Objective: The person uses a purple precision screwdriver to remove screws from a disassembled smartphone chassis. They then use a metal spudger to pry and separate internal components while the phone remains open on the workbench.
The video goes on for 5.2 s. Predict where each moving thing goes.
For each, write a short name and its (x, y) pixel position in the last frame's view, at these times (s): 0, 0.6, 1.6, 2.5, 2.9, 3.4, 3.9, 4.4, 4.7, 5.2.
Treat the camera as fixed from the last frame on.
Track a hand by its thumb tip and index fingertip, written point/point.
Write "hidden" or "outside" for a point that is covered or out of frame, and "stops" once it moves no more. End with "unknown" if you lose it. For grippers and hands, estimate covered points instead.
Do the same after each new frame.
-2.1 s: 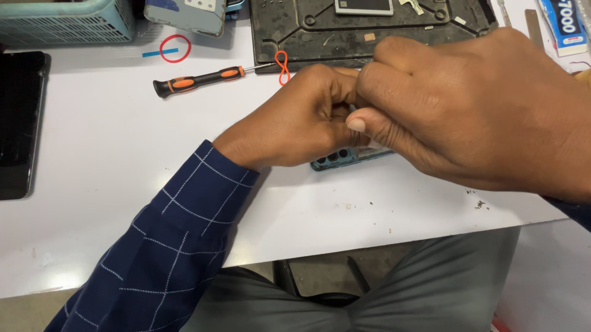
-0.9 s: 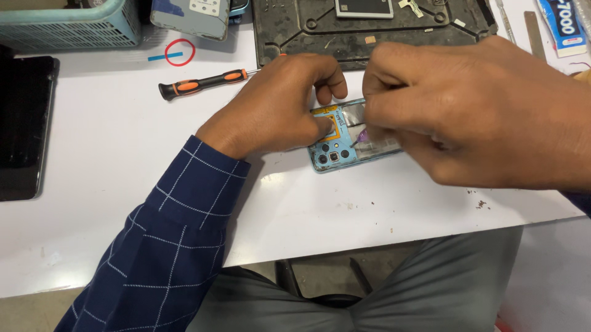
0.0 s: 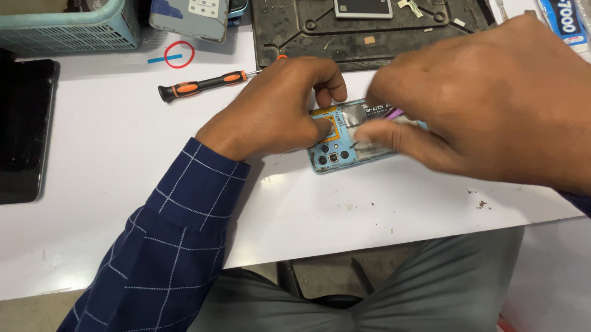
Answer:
light blue opened smartphone chassis: (369, 125) (369, 125) (369, 125) (369, 125) (369, 125) (369, 125) (369, 125) (369, 125) (376, 127) (386, 110)
purple precision screwdriver: (393, 114) (392, 117) (366, 136) (398, 115) (375, 132) (382, 123) (390, 113) (501, 61) (449, 91) (464, 90)
left hand: (321, 128)/(333, 101) (322, 128)/(334, 102) (321, 130)/(333, 104) (320, 129)/(333, 103) (321, 131)/(335, 104) (321, 129)/(335, 102) (324, 130)/(339, 105) (323, 123)/(327, 97) (331, 166)/(308, 97) (331, 153)/(322, 86)
right hand: (381, 138)/(396, 106) (378, 141)/(404, 105) (396, 136)/(382, 131) (394, 140)/(417, 108) (393, 147)/(388, 130) (388, 147)/(390, 112) (403, 122)/(399, 110) (487, 29)/(486, 46) (419, 108)/(447, 104) (425, 104)/(447, 76)

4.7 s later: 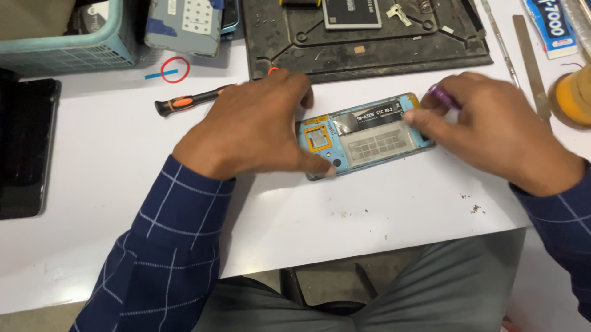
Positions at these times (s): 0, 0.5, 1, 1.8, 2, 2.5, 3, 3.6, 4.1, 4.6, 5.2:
light blue opened smartphone chassis: (368, 136) (375, 121) (394, 125) (394, 116) (391, 99) (322, 16) outside (359, 125) (373, 150) (384, 158) (383, 146)
purple precision screwdriver: (441, 97) (455, 97) (467, 135) (474, 130) (480, 104) (420, 119) (342, 142) (469, 26) (463, 43) (464, 42) (441, 53)
left hand: (326, 175)/(301, 108) (326, 163)/(315, 98) (314, 137)/(313, 121) (312, 118)/(310, 102) (319, 94)/(311, 76) outside/(253, 3) outside (310, 99)/(309, 97) (328, 156)/(321, 131) (329, 202)/(327, 127) (337, 201)/(323, 127)
right hand: (412, 115)/(441, 110) (417, 112)/(438, 83) (451, 130)/(452, 112) (451, 124)/(457, 108) (440, 105)/(456, 89) (399, 117)/(390, 99) (341, 126)/(351, 124) (445, 27)/(451, 30) (442, 27)/(461, 38) (443, 32)/(464, 46) (426, 57)/(419, 45)

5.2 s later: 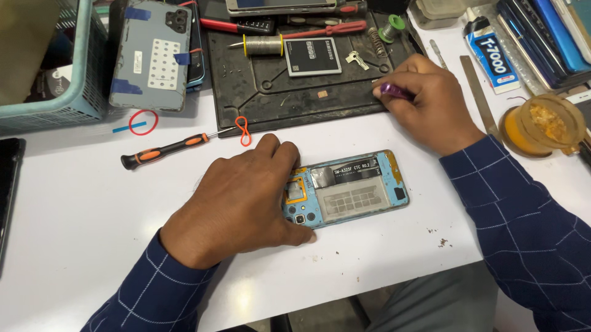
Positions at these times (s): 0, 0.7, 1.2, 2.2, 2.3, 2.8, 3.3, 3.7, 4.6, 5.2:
purple precision screwdriver: (397, 92) (383, 94) (340, 130) (331, 137) (332, 136) (329, 143) (323, 154) (334, 132) (321, 158) (337, 147)
left hand: (307, 243)/(290, 170) (287, 181)/(293, 158) (294, 177)/(304, 163) (319, 171)/(327, 161) (321, 167)/(329, 159) (328, 159)/(331, 143) (319, 170)/(334, 149) (331, 162)/(319, 151) (324, 171)/(329, 152) (330, 166)/(318, 154)
right hand: (384, 96)/(377, 86) (379, 86)/(369, 92) (323, 139)/(331, 135) (311, 156)/(315, 154) (309, 152)/(311, 147) (329, 134)/(377, 125) (339, 147)/(346, 129) (341, 153)/(353, 125) (336, 152)/(342, 130) (332, 168)/(358, 131)

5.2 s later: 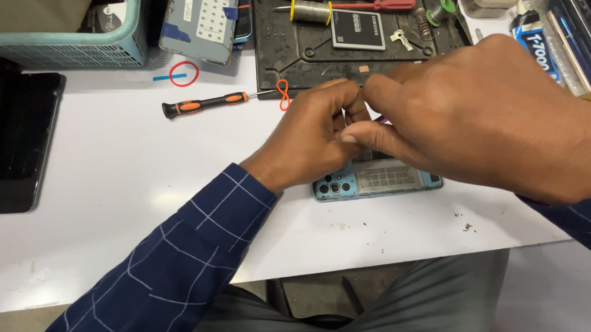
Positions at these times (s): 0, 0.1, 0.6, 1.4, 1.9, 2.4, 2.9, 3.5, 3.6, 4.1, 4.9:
purple precision screwdriver: (380, 120) (363, 133) (368, 123) (362, 128) (367, 130) (375, 114) (375, 114) (384, 95) (386, 66) (342, 61) (322, 66)
left hand: (368, 140)/(358, 127) (372, 146)/(367, 121) (372, 146)/(375, 126) (370, 141)/(359, 125) (344, 146)/(365, 125) (353, 147)/(364, 130) (351, 147)/(363, 129) (364, 134)/(370, 122) (364, 114)/(369, 101) (329, 102)/(328, 106) (326, 146)/(320, 108)
right hand: (373, 140)/(403, 106) (377, 131)/(404, 107) (377, 142)/(376, 104) (388, 129)/(412, 107) (385, 130)/(390, 84) (376, 133)/(375, 98) (374, 137)/(377, 99) (387, 106)/(391, 77) (392, 87)/(403, 48) (353, 145)/(360, 140) (350, 145)/(358, 137)

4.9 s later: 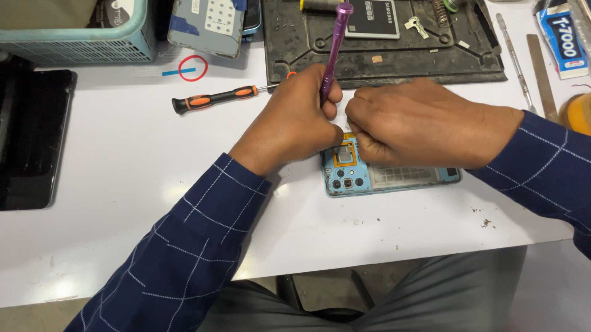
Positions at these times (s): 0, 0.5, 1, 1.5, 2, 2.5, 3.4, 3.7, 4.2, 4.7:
purple precision screwdriver: (333, 55) (333, 55) (373, 58) (391, 81) (391, 87) (395, 89) (382, 121) (391, 107) (395, 93) (332, 39)
left hand: (338, 138)/(332, 100) (338, 137)/(332, 100) (356, 102)/(361, 94) (375, 125)/(372, 110) (374, 130)/(373, 117) (373, 129)/(378, 108) (385, 140)/(375, 119) (380, 137)/(373, 127) (381, 132)/(380, 121) (330, 77)/(328, 85)
right hand: (363, 137)/(371, 129) (364, 126)/(370, 115) (377, 73)/(373, 46) (389, 86)/(396, 76) (384, 93)/(392, 82) (394, 99)/(386, 72) (398, 118)/(401, 87) (400, 111)/(388, 96) (406, 106)/(389, 71) (376, 143)/(375, 133)

